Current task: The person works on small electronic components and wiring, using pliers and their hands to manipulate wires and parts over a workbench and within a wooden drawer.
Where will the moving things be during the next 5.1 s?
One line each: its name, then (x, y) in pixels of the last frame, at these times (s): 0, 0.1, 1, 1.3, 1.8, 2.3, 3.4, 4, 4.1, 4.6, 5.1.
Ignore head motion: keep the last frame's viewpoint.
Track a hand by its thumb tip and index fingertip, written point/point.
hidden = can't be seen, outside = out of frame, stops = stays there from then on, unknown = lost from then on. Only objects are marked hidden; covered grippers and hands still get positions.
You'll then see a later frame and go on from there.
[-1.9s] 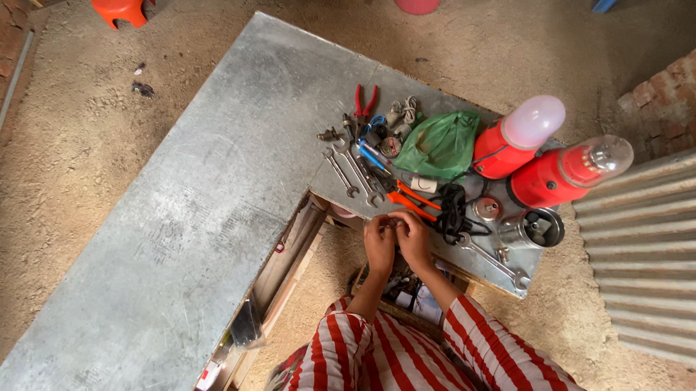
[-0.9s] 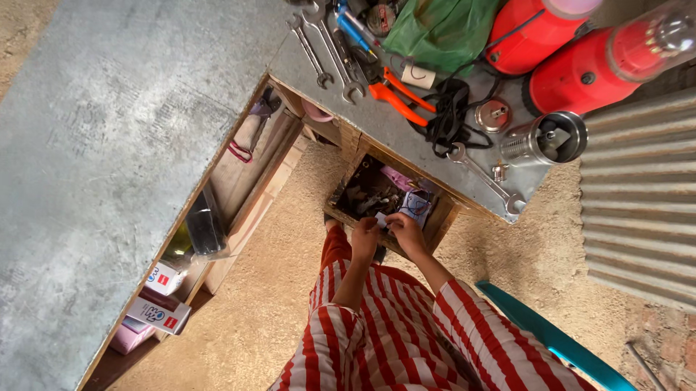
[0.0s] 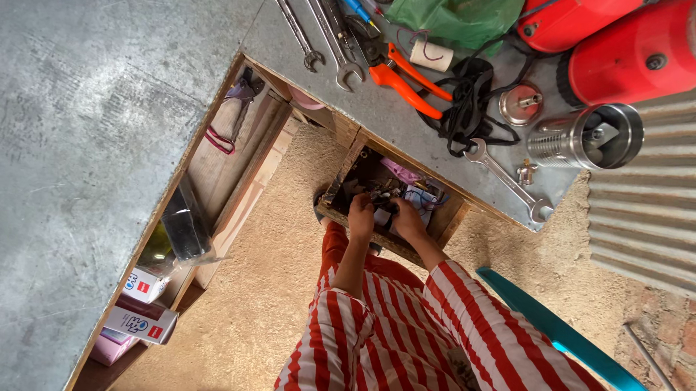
small brass valve fitting: hidden hidden hidden hidden hidden (385, 205) (424, 156) (379, 60) (379, 61) (365, 54) (366, 30)
left hand: (369, 206)/(367, 195) (371, 206)/(371, 198) (370, 208)/(366, 196) (372, 209)/(369, 197) (375, 209)/(372, 198) (372, 209)/(372, 198) (415, 178)/(415, 154) (367, 90)/(380, 73) (371, 91)/(385, 74) (366, 82)/(366, 59) (361, 128)/(376, 115)
right hand: (397, 217)/(393, 200) (396, 213)/(391, 198) (395, 216)/(390, 205) (396, 202)/(389, 188) (392, 219)/(383, 200) (386, 207)/(386, 201) (429, 165)/(422, 155) (389, 66)/(388, 53) (395, 69)/(393, 54) (381, 62)/(376, 39) (390, 111)/(378, 100)

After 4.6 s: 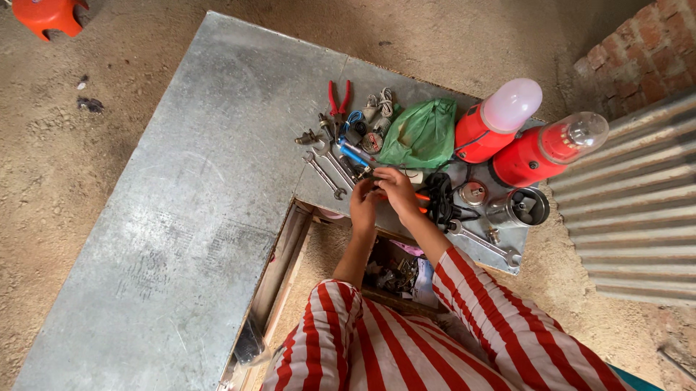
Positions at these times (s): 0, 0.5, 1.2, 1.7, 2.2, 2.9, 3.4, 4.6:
left hand: (374, 192)/(371, 180) (376, 219)/(383, 210) (396, 263)/(406, 259) (406, 276)/(405, 270) (386, 267)/(378, 260) (384, 268)/(372, 271) (384, 270)/(372, 264) (396, 274)/(388, 259)
right hand: (381, 182)/(376, 171) (392, 207)/(384, 202) (415, 259)/(408, 254) (414, 272)/(408, 269) (405, 266)/(397, 254) (397, 274)/(392, 266) (397, 276)/(392, 266) (397, 272)/(395, 256)

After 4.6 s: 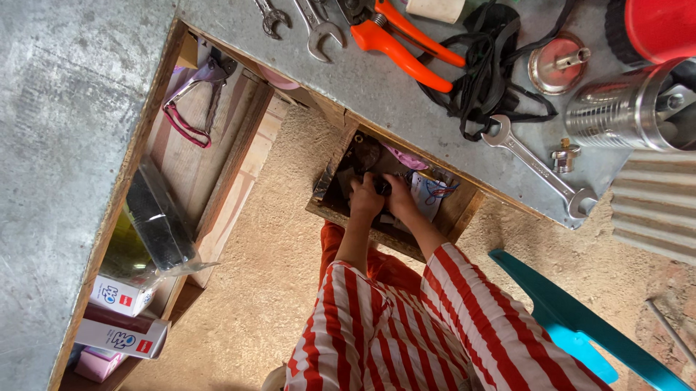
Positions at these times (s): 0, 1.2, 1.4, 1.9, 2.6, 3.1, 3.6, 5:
handful of chunky grey metal components: (381, 186) (480, 162) (438, 67) outside outside outside outside hidden
left hand: (379, 199)/(371, 176) (443, 157)/(448, 122) (399, 67)/(397, 21) outside outside outside outside (371, 201)/(369, 187)
right hand: (381, 195)/(382, 173) (526, 199)/(513, 141) (495, 90)/(482, 36) outside outside outside outside (385, 202)/(384, 190)

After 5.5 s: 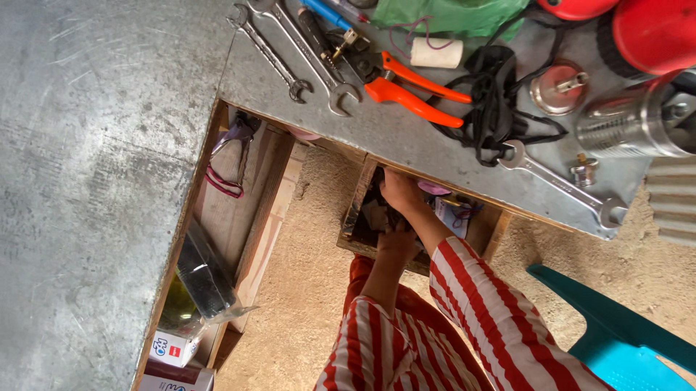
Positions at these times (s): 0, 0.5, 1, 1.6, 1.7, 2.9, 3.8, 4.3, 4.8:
bunch of small metal clips and wire parts: hidden hidden (396, 216) (395, 218) (397, 217) (425, 211) (534, 293) (492, 177) (457, 31)
left hand: (419, 246)/(416, 224) (418, 244)/(413, 224) (415, 246)/(419, 230) (416, 241)/(411, 228) (415, 242)/(410, 231) (404, 205)/(412, 201) (482, 255)/(497, 235) (472, 154)/(456, 106) outside
right hand: (386, 182)/(389, 170) (388, 199)/(388, 196) (400, 205)/(395, 191) (399, 209)/(398, 197) (401, 207)/(401, 195) (442, 206)/(436, 204) (577, 285)/(549, 258) (528, 192)/(514, 164) (479, 27)/(478, 18)

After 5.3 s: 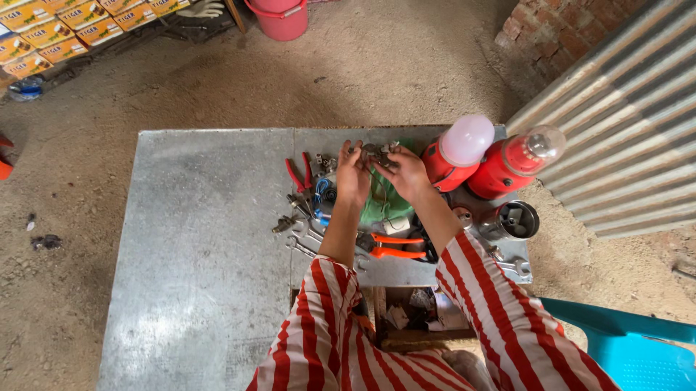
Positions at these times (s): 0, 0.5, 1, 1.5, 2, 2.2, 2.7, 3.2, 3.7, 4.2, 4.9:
bunch of small metal clips and wire parts: (376, 155) (351, 146) (353, 143) (359, 140) (370, 134) stops
white and blue paper packet: (450, 312) (450, 312) (450, 312) (450, 312) (450, 312) (450, 312) (450, 312) (450, 312) (454, 296) (450, 297) (457, 315)
left hand: (356, 150)/(349, 139) (323, 137)/(332, 137) (333, 124)/(335, 125) (334, 127)/(333, 128) (404, 191)/(396, 166) (426, 249)/(426, 218) (453, 306)/(447, 281) (441, 315)/(429, 294) (444, 304)/(435, 287) (446, 309)/(443, 298) (448, 311)/(446, 308)
right hand: (390, 156)/(387, 149) (362, 145)/(361, 137) (365, 138)/(359, 136) (374, 132)/(368, 130) (408, 195)/(405, 178) (438, 248)/(432, 225) (461, 305)/(457, 281) (465, 312)/(466, 291) (455, 302)/(457, 285) (451, 311)/(465, 295) (468, 315)/(470, 304)

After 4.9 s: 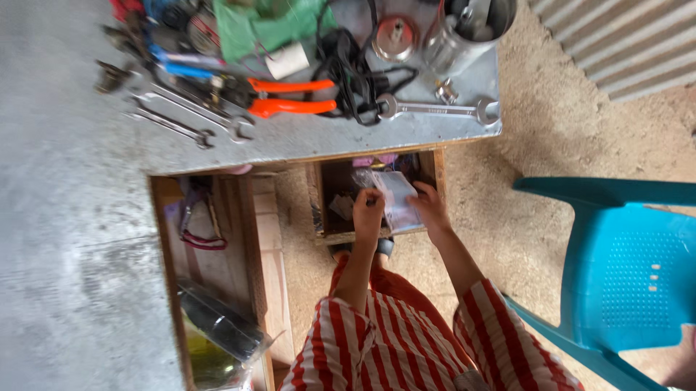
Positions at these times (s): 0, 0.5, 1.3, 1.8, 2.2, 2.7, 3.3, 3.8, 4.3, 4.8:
white and blue paper packet: (397, 201) (389, 207) (255, 105) (102, 47) (78, 24) (55, 21) (65, 17) stops
left hand: (383, 197)/(381, 194) (372, 235)/(370, 219) (229, 128)/(233, 124) (93, 95)/(90, 77) (81, 65)/(75, 49) (88, 44)/(80, 31) (65, 34)/(64, 10) (224, 155)/(246, 129) (386, 210)/(388, 202) (389, 199)/(388, 187)
right hand: (410, 199)/(415, 186) (413, 214)/(421, 182) (269, 102)/(273, 62) (119, 44)/(99, 30) (89, 20)/(63, 9) (90, 18)/(67, 2) (88, 23)/outside (289, 139)/(276, 129) (399, 211)/(395, 204) (404, 193)/(407, 181)

